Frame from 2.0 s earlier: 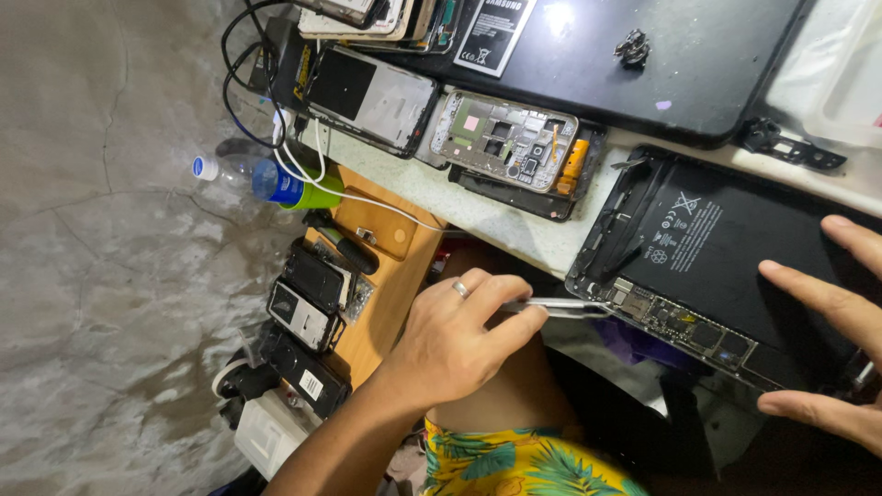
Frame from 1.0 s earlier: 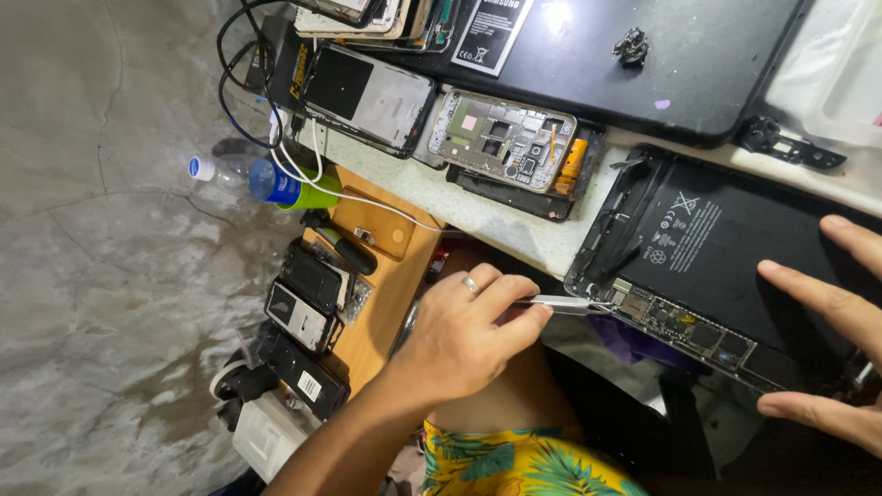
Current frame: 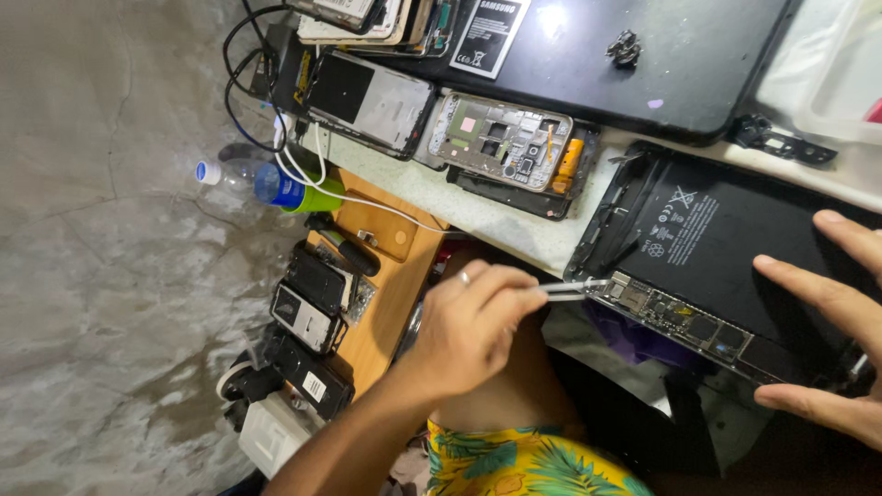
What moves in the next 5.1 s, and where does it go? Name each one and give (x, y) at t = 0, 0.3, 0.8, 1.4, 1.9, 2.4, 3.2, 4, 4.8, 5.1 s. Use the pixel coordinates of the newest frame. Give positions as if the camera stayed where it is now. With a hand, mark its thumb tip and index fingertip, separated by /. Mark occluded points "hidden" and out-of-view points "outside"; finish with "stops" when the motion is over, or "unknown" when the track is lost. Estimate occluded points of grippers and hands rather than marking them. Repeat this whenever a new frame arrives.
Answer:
curved metal tweezers: (558, 291) (579, 283) (584, 275) (580, 284) (604, 283) (577, 286) (537, 290) (532, 290) (555, 290) (599, 274)
left hand: (514, 316)/(539, 297) (524, 308)/(560, 280) (535, 291)/(566, 273) (540, 324)/(567, 286) (593, 346)/(580, 326) (609, 301)/(599, 300) (516, 321)/(516, 299) (516, 318)/(516, 305) (535, 308)/(534, 297) (568, 290)/(577, 265)
right hand: (748, 388)/(765, 268) (746, 388)/(763, 267) (739, 388)/(760, 267) (735, 385)/(762, 271) (752, 384)/(763, 266) (745, 380)/(759, 263) (742, 376)/(763, 267) (763, 382)/(773, 280) (773, 379)/(795, 260) (781, 369)/(816, 266)

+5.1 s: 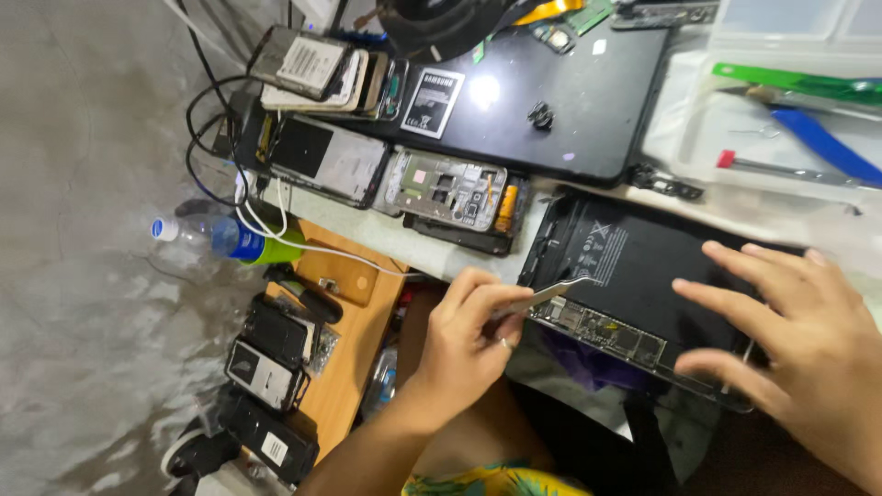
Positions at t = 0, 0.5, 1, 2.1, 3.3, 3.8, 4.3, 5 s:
curved metal tweezers: (540, 296) (549, 231) (544, 219) (539, 215) (687, 298) (711, 284) (721, 280) (711, 284)
left hand: (517, 313)/(522, 289) (531, 244)/(526, 231) (525, 230)/(520, 215) (519, 236)/(515, 216) (628, 315)/(659, 300) (667, 307)/(697, 292) (667, 295)/(697, 286) (666, 301)/(685, 287)
right hand: (691, 365)/(701, 279) (779, 302)/(787, 275) (800, 283)/(814, 263) (847, 292)/(859, 280) (754, 332)/(825, 284) (770, 323)/(823, 267) (762, 321)/(818, 260) (762, 331)/(804, 278)

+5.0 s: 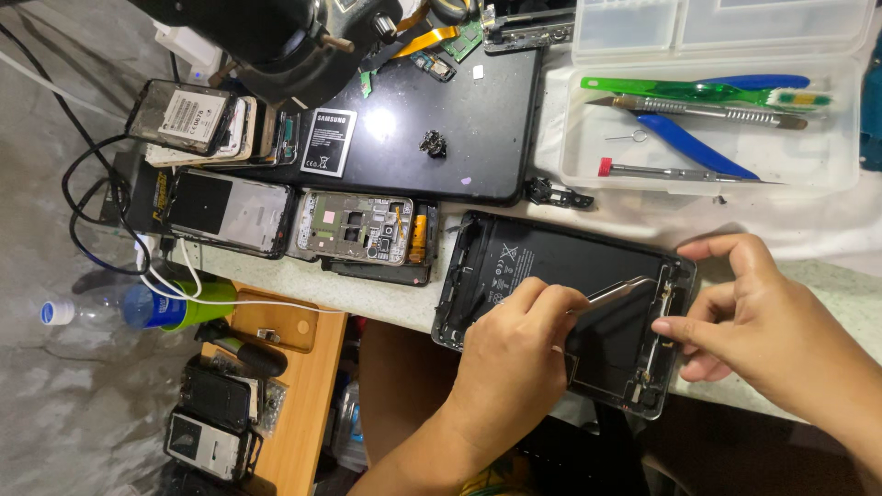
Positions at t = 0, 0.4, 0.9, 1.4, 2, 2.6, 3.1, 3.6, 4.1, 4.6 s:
curved metal tweezers: (601, 298) (607, 299) (616, 296) (615, 293) (611, 292) (608, 294) (621, 299) (604, 297) (601, 304) (603, 306)
left hand: (566, 319)/(579, 305) (576, 316)/(586, 304) (577, 322)/(606, 298) (574, 319)/(600, 294) (576, 315)/(600, 293) (573, 315)/(596, 293) (577, 326)/(602, 296) (566, 327)/(587, 294) (563, 328)/(577, 295) (566, 332)/(592, 297)
right hand: (663, 324)/(691, 267) (660, 324)/(689, 271) (662, 323)/(692, 272) (663, 322)/(692, 270) (665, 320)/(692, 269) (654, 316)/(684, 274) (652, 322)/(671, 271) (649, 323)/(665, 290) stops

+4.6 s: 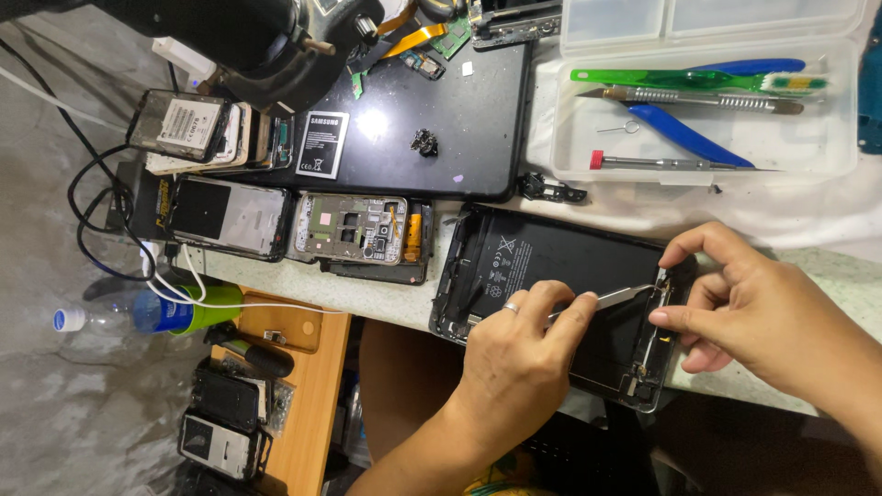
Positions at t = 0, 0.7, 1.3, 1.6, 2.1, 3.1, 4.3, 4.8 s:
curved metal tweezers: (601, 302) (599, 300) (592, 299) (593, 298) (597, 299) (595, 296) (594, 311) (579, 323)
left hand: (565, 329)/(590, 293) (565, 316)/(581, 302) (563, 308)/(571, 308) (560, 308)/(568, 303) (558, 323)/(576, 296) (553, 316)/(572, 291) (557, 330)/(577, 315) (539, 338)/(557, 324)
right hand: (653, 314)/(670, 277) (651, 313)/(662, 276) (658, 318)/(668, 275) (653, 316)/(666, 277) (654, 313)/(665, 273) (658, 318)/(660, 290) (663, 325)/(661, 289) (662, 323)/(661, 297)

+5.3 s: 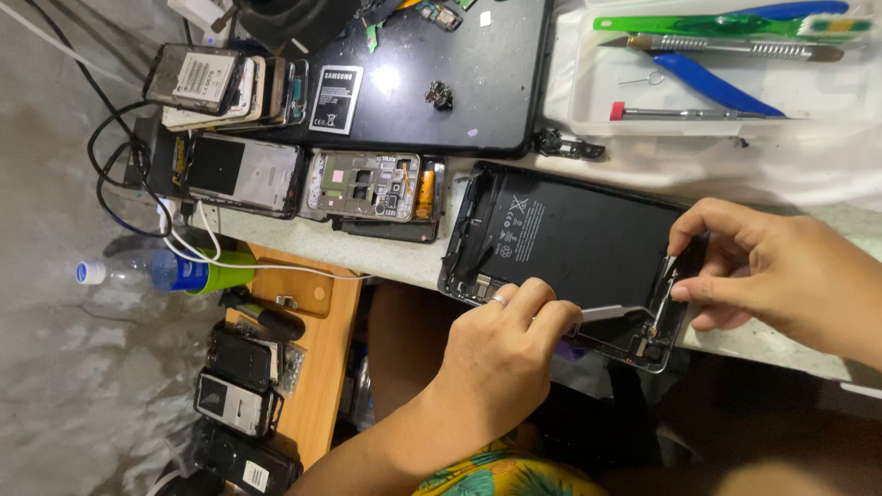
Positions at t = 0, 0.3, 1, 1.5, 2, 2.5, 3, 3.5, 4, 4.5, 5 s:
left hand: (548, 328)/(570, 313) (549, 316)/(570, 298) (562, 314)/(574, 309) (566, 310)/(575, 301) (560, 316)/(575, 306) (554, 334)/(574, 313) (557, 319)/(571, 311) stops
right hand: (681, 289)/(679, 261) (678, 286)/(679, 260) (680, 265)/(679, 236) (676, 300)/(666, 262) (673, 308)/(674, 265) stops

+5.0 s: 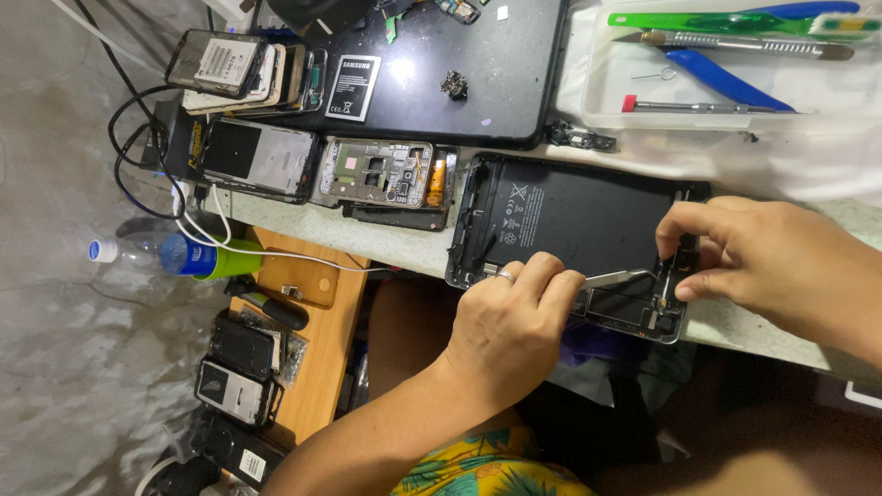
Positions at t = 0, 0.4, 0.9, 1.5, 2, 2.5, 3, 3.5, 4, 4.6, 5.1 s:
curved metal tweezers: (599, 280) (600, 282) (599, 277) (597, 281) (597, 304) (600, 307) (607, 310) (594, 295) (597, 295) (605, 311) (600, 313)
left hand: (562, 295)/(573, 280) (564, 297)/(577, 284) (569, 285)/(575, 278) (560, 298)/(571, 291) (556, 324)/(573, 308) (566, 327)/(570, 322) (577, 327)/(579, 317) (563, 311)/(567, 309) (558, 314)/(566, 302) (574, 344)/(581, 316) (567, 342)/(578, 318)
right hand: (676, 299)/(678, 257) (673, 300)/(674, 257) (673, 300)/(664, 263) (677, 296)/(672, 258) (678, 299)/(670, 261) (677, 299)/(674, 261) (675, 299)/(673, 259) (679, 298)/(674, 258) (677, 299)/(664, 252) (686, 301)/(658, 264) (697, 301)/(669, 275)

